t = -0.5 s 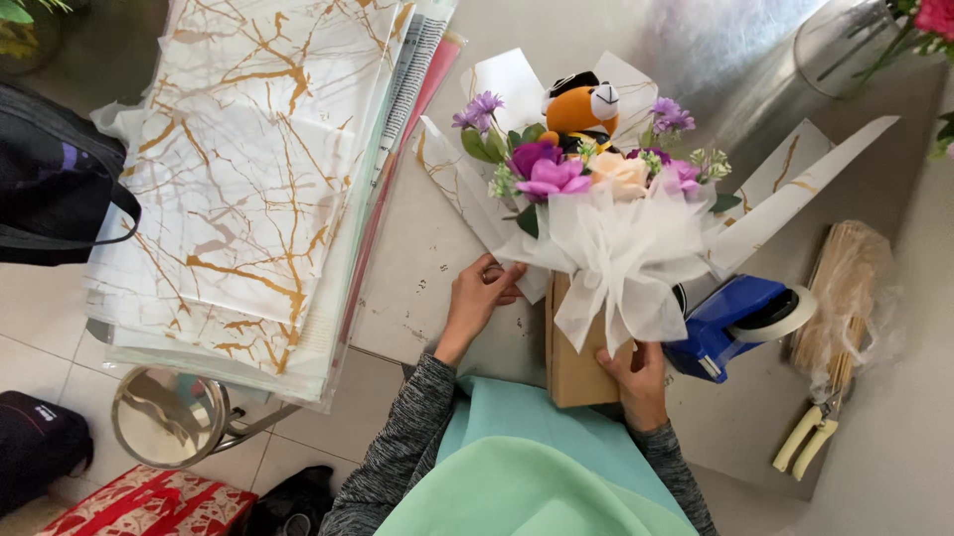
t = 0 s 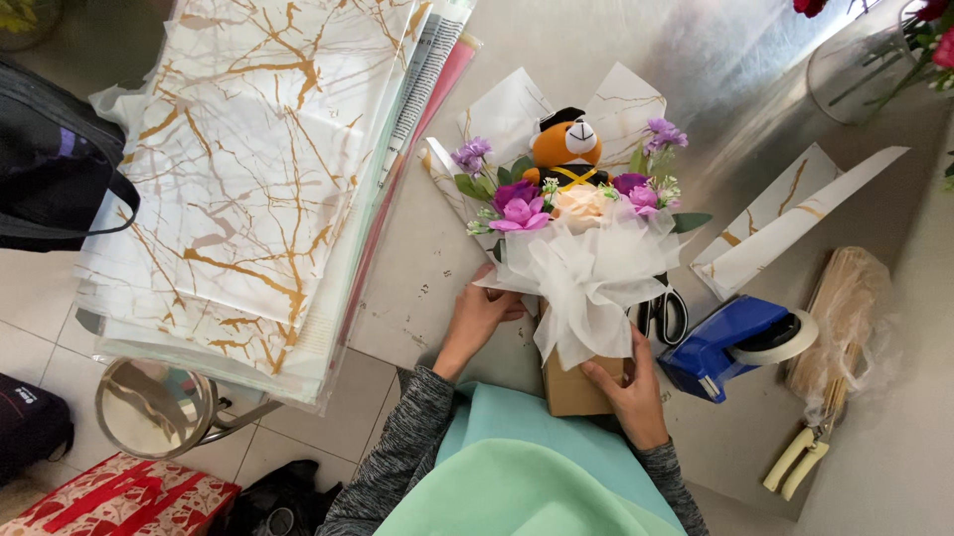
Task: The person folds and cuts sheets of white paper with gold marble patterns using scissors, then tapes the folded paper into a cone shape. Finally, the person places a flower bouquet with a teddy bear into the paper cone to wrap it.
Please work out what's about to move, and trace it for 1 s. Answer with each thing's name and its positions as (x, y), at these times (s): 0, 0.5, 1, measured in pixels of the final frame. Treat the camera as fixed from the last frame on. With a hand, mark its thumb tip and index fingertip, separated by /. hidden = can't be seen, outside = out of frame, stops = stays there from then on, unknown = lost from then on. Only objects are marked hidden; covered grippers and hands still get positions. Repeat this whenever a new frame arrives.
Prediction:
flower bouquet with teddy bear: (581, 250) (584, 248) (600, 235)
right hand: (588, 365)/(621, 322) (559, 368)/(645, 311) (552, 376)/(626, 315)

